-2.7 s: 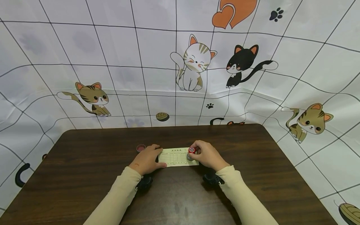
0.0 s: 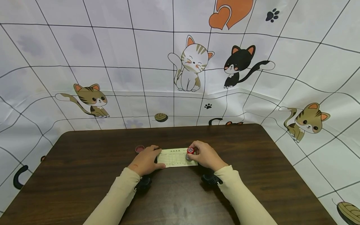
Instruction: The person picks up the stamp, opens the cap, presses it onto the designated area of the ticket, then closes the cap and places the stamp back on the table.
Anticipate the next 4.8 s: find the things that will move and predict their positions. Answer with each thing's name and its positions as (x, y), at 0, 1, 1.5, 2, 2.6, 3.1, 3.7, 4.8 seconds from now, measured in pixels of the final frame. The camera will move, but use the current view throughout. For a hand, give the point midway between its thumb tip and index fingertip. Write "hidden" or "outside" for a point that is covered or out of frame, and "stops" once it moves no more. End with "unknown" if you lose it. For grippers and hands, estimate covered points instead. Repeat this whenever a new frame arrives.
red and grey stamp: (190, 154) (190, 154) (190, 154) (190, 153) (190, 153) (190, 153) (190, 153) (197, 138)
right hand: (186, 154) (186, 154) (186, 154) (186, 154) (186, 154) (186, 154) (185, 154) (197, 138)

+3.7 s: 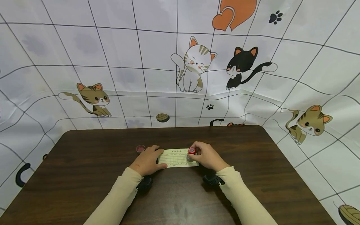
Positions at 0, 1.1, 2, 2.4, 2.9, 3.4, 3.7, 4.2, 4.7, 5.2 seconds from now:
red and grey stamp: (191, 154) (199, 139) (199, 140) (197, 138) (196, 137) (196, 138) stops
right hand: (187, 154) (199, 139) (199, 142) (197, 139) (196, 139) stops

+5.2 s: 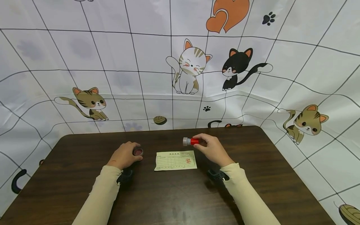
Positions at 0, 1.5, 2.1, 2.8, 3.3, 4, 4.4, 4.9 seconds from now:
red and grey stamp: (191, 142) (186, 142) (184, 141) (184, 140) (182, 142) (180, 144) stops
round grey stamp cap: (138, 151) (161, 142) (162, 141) (166, 140) (168, 142) (170, 144) stops
left hand: (140, 152) (163, 144) (163, 142) (168, 139) (168, 144) (169, 145) (171, 146) (172, 147)
right hand: (191, 142) (187, 143) (186, 142) (185, 142) (183, 143) (181, 145) stops

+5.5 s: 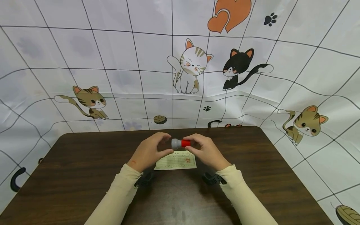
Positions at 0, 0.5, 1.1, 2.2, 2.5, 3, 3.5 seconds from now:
red and grey stamp: (182, 144) (190, 140) (194, 140) (202, 137) (203, 139) (205, 142) (206, 143)
round grey stamp cap: (174, 144) (183, 140) (188, 140) (196, 138) (200, 142) (203, 146) (204, 147)
left hand: (170, 145) (160, 155) (159, 159) stops
right hand: (183, 144) (190, 140) (195, 141) (202, 136) stops

